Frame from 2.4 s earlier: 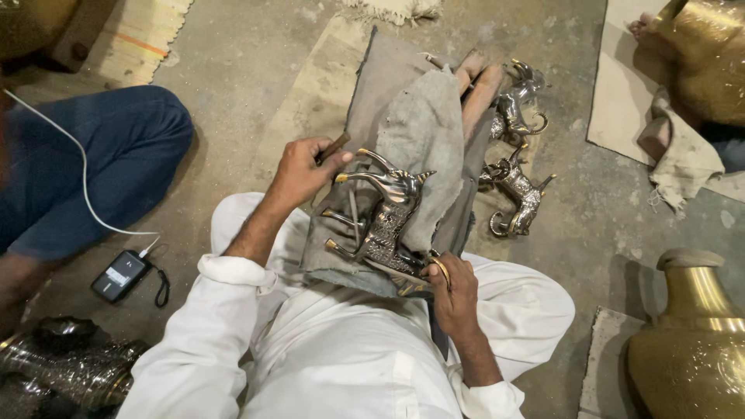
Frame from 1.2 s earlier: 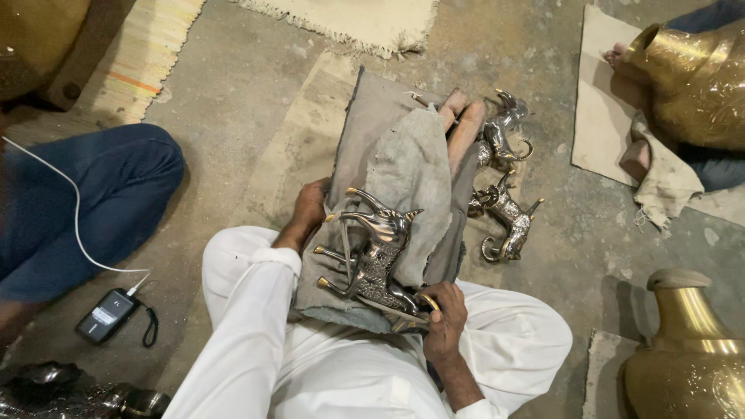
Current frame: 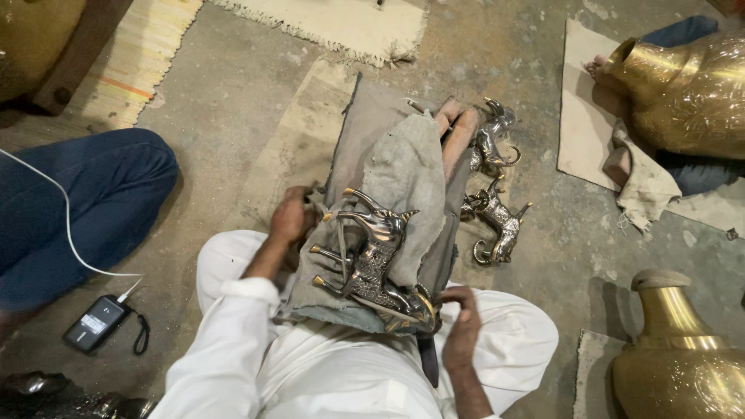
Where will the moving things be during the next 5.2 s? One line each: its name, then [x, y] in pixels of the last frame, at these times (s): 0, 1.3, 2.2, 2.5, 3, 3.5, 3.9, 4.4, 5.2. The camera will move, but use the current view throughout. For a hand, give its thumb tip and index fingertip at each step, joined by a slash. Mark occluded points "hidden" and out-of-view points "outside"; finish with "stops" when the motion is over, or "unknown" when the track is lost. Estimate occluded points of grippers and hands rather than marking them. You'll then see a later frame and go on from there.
small metal chisel: hidden [370, 193] [362, 188] [360, 190] [373, 198] [399, 204] [386, 209] [371, 204] [368, 204]
dark wooden mallet bar: hidden [491, 205] [474, 138] [495, 151] [510, 162] [526, 186] [517, 219] [503, 171] [491, 162]
left hand: [320, 201]/[318, 178] [382, 212]/[373, 196] [376, 209]/[363, 200] [374, 211]/[361, 199] [382, 216]/[371, 202] [390, 223]/[395, 204] [384, 220]/[388, 204] [376, 222]/[369, 204] [378, 223]/[369, 209]
right hand: [465, 304]/[445, 291] [482, 235]/[497, 212] [481, 157]/[469, 131] [483, 147]/[463, 126] [494, 161]/[482, 141] [528, 203]/[538, 177] [516, 229]/[515, 199] [493, 179]/[476, 147] [492, 170]/[485, 141]

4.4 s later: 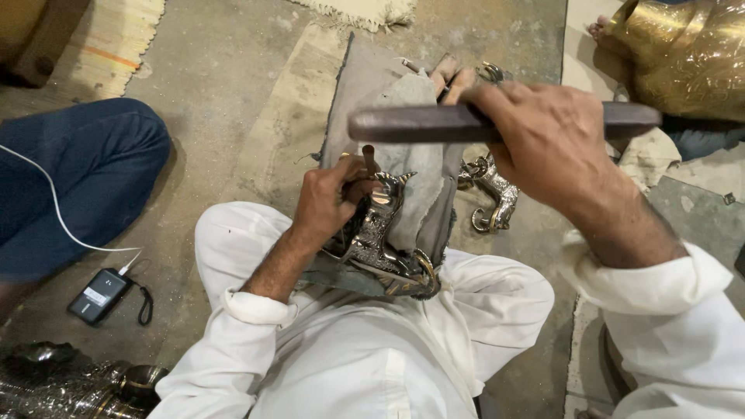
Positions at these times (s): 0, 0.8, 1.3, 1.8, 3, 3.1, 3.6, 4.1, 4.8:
small metal chisel: [370, 165] [367, 165] [390, 184] [385, 185] [381, 182] [385, 183] [396, 190] [370, 169] [351, 166]
dark wooden mallet bar: [504, 122] [493, 112] [540, 168] [530, 173] [530, 147] [539, 155] [531, 200] [514, 190] [513, 115]
left hand: [376, 183]/[368, 165] [377, 184]/[368, 170] [387, 194]/[392, 174] [378, 195]/[386, 176] [386, 195]/[379, 181] [387, 197]/[383, 179] [387, 201]/[401, 183] [379, 189]/[371, 170] [370, 183]/[357, 172]
right hand: [494, 132]/[477, 98] [494, 121]/[487, 89] [530, 166]/[524, 146] [527, 170]/[521, 151] [514, 143]/[504, 121] [525, 154]/[512, 136] [533, 203]/[525, 181] [505, 213]/[510, 184] [474, 115]/[461, 101]

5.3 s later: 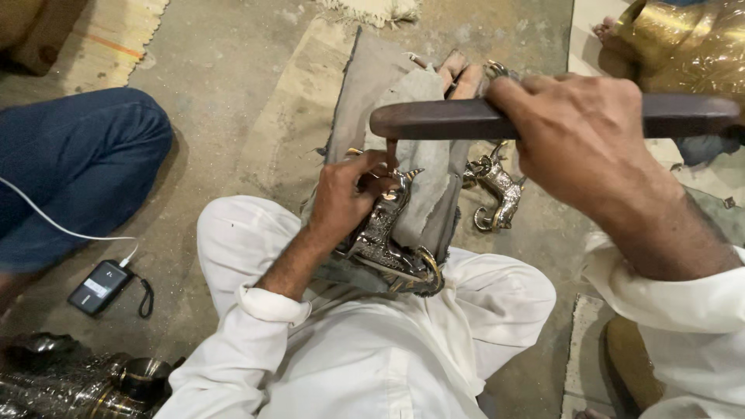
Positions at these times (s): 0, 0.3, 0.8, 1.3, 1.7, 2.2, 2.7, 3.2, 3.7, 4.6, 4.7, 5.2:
small metal chisel: [391, 158] [411, 169] [430, 181] [396, 144] [400, 137] [399, 144] [414, 155] [444, 183] [391, 163] [383, 173] [386, 170] [406, 164]
dark wooden mallet bar: [553, 118] [563, 131] [586, 176] [589, 175] [620, 49] [582, 69] [594, 92] [599, 188] [559, 193] [547, 108] [552, 112] [591, 122]
left hand: [394, 181]/[391, 156] [406, 191]/[405, 171] [420, 199]/[436, 173] [413, 169]/[404, 145] [418, 153]/[406, 138] [416, 163]/[402, 147] [416, 176]/[415, 153] [432, 197]/[443, 179] [407, 182]/[398, 165] [398, 183]/[387, 174] [401, 182]/[389, 169] [408, 181]/[405, 161]
right hand: [529, 117]/[512, 101] [561, 158]/[570, 126] [583, 189]/[576, 161] [581, 189]/[573, 155] [564, 54]/[547, 26] [562, 65]/[539, 48] [592, 110]/[581, 82] [597, 198]/[596, 166] [550, 210]/[553, 181] [507, 109]/[486, 93] [521, 110]/[495, 89] [558, 122]/[538, 97]

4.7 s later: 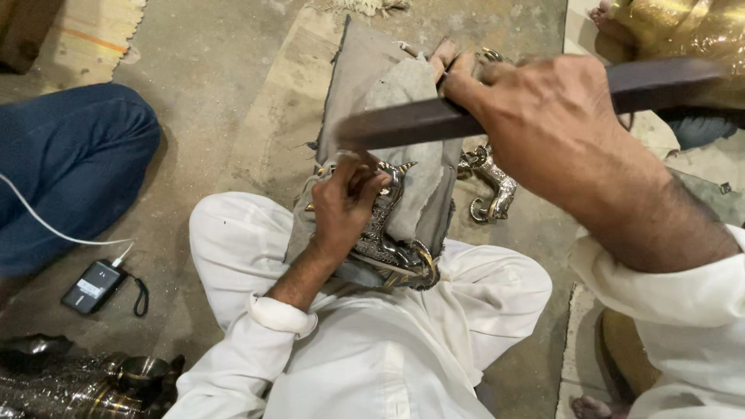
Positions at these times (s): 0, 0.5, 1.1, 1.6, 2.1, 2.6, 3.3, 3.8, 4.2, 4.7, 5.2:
small metal chisel: [369, 163] [390, 157] [416, 175] [374, 166] [377, 172] [385, 174] [415, 182] [420, 204] [383, 198] [387, 204] [414, 209]
dark wooden mallet bar: [526, 105] [564, 114] [556, 153] [544, 177] [539, 119] [544, 128] [552, 165] [556, 194] [506, 207] [504, 189] [538, 203]
left hand: [384, 175]/[372, 162] [392, 174]/[388, 155] [411, 195]/[414, 173] [390, 182]/[379, 164] [395, 185]/[382, 179] [399, 187]/[389, 175] [413, 200]/[410, 182] [412, 216]/[417, 200] [398, 211]/[389, 198] [403, 216]/[391, 206] [419, 219]/[413, 206]
right hand: [497, 103]/[471, 82] [533, 115]/[514, 89] [563, 175]/[558, 145] [538, 190]/[545, 161] [501, 123]/[486, 104] [510, 127]/[497, 110] [543, 170]/[537, 146] [531, 211]/[549, 188] [497, 214]/[499, 188] [492, 186]/[482, 167] [525, 204]/[516, 183]

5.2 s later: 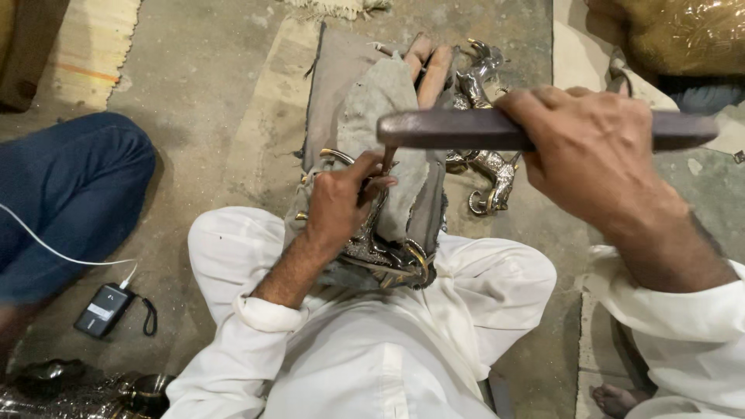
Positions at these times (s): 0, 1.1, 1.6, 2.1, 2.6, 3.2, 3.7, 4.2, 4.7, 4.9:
small metal chisel: [387, 163] [420, 213] [395, 167] [389, 163] [379, 147] [375, 152] [372, 143] [380, 182] [386, 197] [379, 193]
dark wooden mallet bar: [547, 130] [525, 231] [455, 283] [446, 281] [447, 280] [441, 285] [442, 287] [464, 278] [496, 204] [521, 190]
left hand: [394, 176]/[384, 158] [399, 226]/[414, 209] [405, 186]/[402, 169] [401, 178]/[392, 163] [392, 164]/[385, 151] [391, 169]/[384, 155] [389, 171]/[386, 152] [389, 204]/[382, 185] [390, 207]/[382, 189] [389, 206]/[372, 194]
right hand: [529, 134]/[514, 107] [504, 237]/[522, 219] [449, 257]/[437, 264] [428, 268]/[431, 263] [440, 261]/[440, 259] [430, 267]/[430, 263] [435, 268]/[431, 262] [461, 264]/[454, 249] [489, 214]/[495, 182] [502, 185]/[490, 155]

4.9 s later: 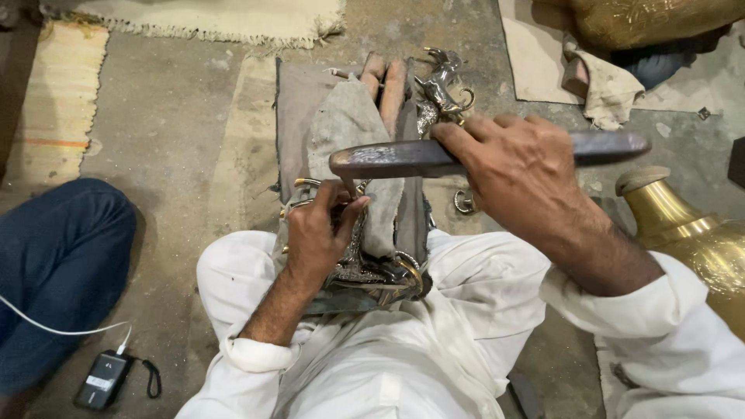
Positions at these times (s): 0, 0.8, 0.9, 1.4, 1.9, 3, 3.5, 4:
small metal chisel: [352, 191] [360, 196] [368, 197] [395, 182] [409, 195] [362, 195] [379, 194] [401, 182]
dark wooden mallet bar: [489, 155] [474, 158] [494, 159] [499, 164] [477, 216] [507, 185] [490, 172] [494, 183]
left hand: [364, 202]/[345, 194] [370, 204]/[361, 184] [372, 207]/[368, 182] [384, 205]/[383, 183] [386, 213]/[401, 191] [368, 206]/[360, 183] [380, 210]/[374, 188] [384, 205]/[387, 180]
right hand: [469, 154]/[450, 125] [470, 150]/[470, 127] [475, 156]/[467, 137] [497, 189]/[502, 162] [474, 234]/[481, 212] [487, 191]/[474, 171] [491, 174]/[490, 157] [493, 207]/[496, 174]

